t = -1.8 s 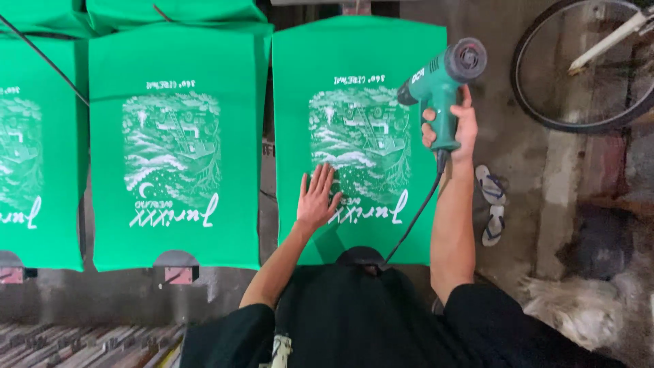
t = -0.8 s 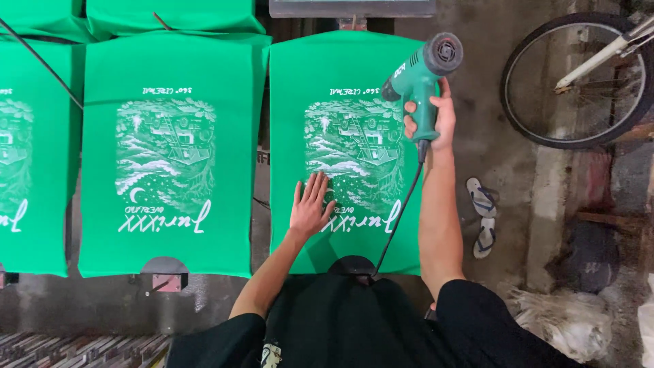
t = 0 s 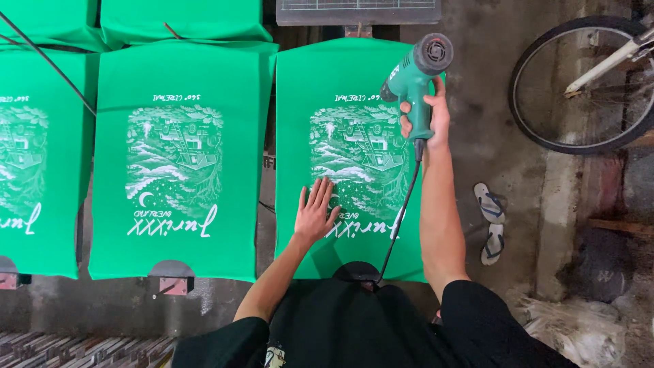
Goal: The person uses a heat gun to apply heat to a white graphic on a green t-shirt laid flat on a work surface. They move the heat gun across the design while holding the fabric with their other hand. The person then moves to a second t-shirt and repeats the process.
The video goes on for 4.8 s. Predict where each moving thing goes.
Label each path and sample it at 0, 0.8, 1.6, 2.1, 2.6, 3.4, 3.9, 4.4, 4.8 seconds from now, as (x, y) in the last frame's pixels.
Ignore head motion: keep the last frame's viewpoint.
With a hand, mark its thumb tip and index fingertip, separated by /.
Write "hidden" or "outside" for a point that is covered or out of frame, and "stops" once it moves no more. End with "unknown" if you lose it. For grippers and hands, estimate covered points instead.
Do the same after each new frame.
green heat gun: (415, 82) (409, 81) (392, 87) (380, 91) (394, 92) (379, 89) (371, 88) (396, 90) (427, 96)
left hand: (341, 208)/(333, 183) (341, 208)/(333, 183) (338, 192)/(339, 185) (390, 325)/(392, 307) outside (328, 173)/(334, 191) (324, 182)/(320, 163) (338, 186)/(328, 161) (338, 185)/(328, 161)
right hand: (424, 93)/(432, 73) (419, 92)/(425, 72) (402, 99)/(407, 76) (396, 98)/(395, 74) (405, 105)/(410, 81) (390, 100)/(394, 76) (383, 99)/(387, 74) (408, 101)/(413, 77) (432, 109)/(443, 87)

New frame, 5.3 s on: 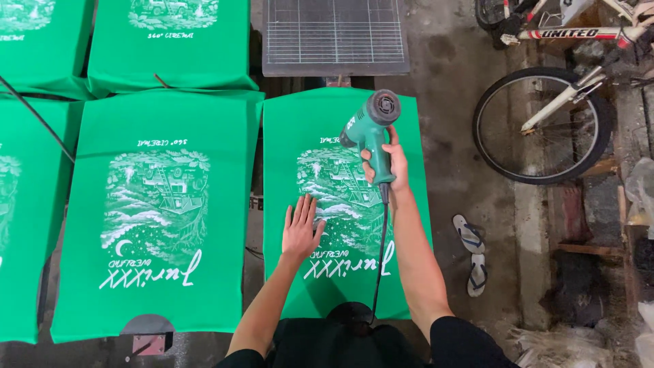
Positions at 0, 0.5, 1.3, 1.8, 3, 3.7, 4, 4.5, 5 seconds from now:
green heat gun: (371, 132) (355, 128) (334, 145) (345, 161) (362, 130) (396, 129) (399, 130) (376, 131) (351, 130)
left hand: (325, 222)/(315, 199) (325, 222)/(315, 198) (324, 221)/(314, 198) (320, 207)/(307, 184) (323, 200)/(309, 177) stops
right hand: (382, 144)/(385, 122) (366, 139)/(368, 117) (350, 157)/(346, 132) (363, 172)/(357, 147) (375, 143)/(376, 119) (405, 143)/(409, 121) (407, 144)/(413, 122) (388, 143)/(390, 121) (364, 142)/(364, 119)

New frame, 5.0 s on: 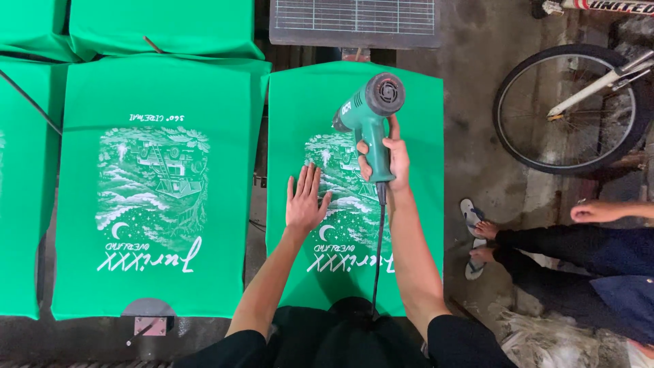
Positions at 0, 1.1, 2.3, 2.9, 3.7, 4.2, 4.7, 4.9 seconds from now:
green heat gun: (370, 123) (369, 128) (401, 145) (420, 137) (433, 139) (444, 143) (439, 156) (441, 160)
right hand: (384, 138)/(386, 111) (383, 145)/(385, 117) (412, 164)/(415, 135) (431, 155)/(438, 128) (447, 157)/(453, 132) (453, 161)/(467, 137) (454, 179)/(461, 152) (460, 185)/(463, 159)

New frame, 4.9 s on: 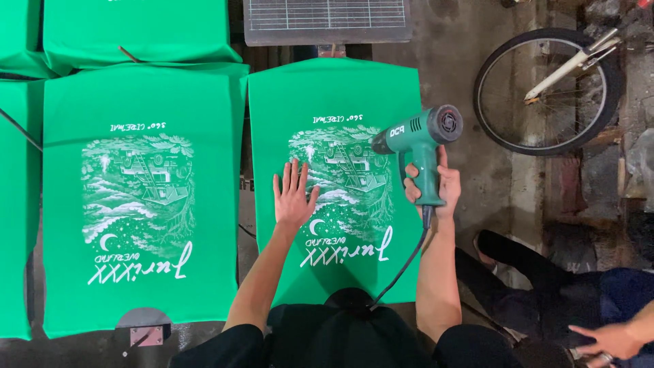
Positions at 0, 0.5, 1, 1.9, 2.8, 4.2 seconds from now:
green heat gun: (420, 145) (397, 150) (370, 143) (341, 142) (325, 135) (339, 140)
right hand: (440, 168)/(441, 142) (414, 170)/(416, 142) (386, 161)/(387, 133) (358, 158)/(358, 131) (344, 150)/(340, 122) (356, 156)/(355, 129)

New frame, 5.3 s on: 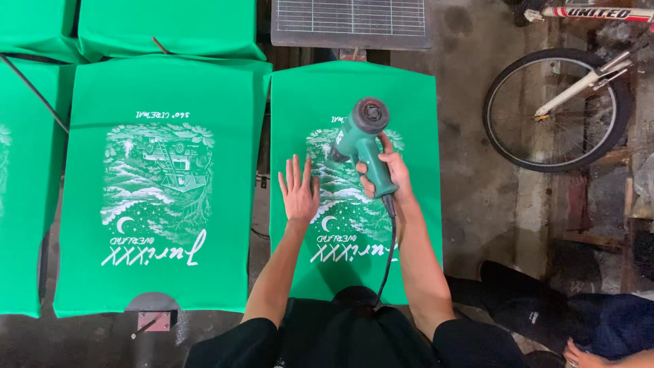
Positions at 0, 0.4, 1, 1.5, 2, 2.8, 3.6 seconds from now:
green heat gun: (361, 143) (376, 135) (386, 152) (401, 148) (407, 149) (423, 153) (430, 169)
left hand: (317, 178)/(309, 158) (321, 178)/(308, 156) (322, 178)/(313, 159) (322, 177)/(312, 158) (322, 177)/(311, 157) (324, 180)/(317, 159) (362, 219)/(358, 193)
right hand: (380, 155)/(375, 131) (393, 150)/(391, 125) (407, 168)/(402, 142) (418, 164)/(417, 138) (427, 165)/(427, 140) (444, 172)/(444, 147) (449, 192)/(449, 168)

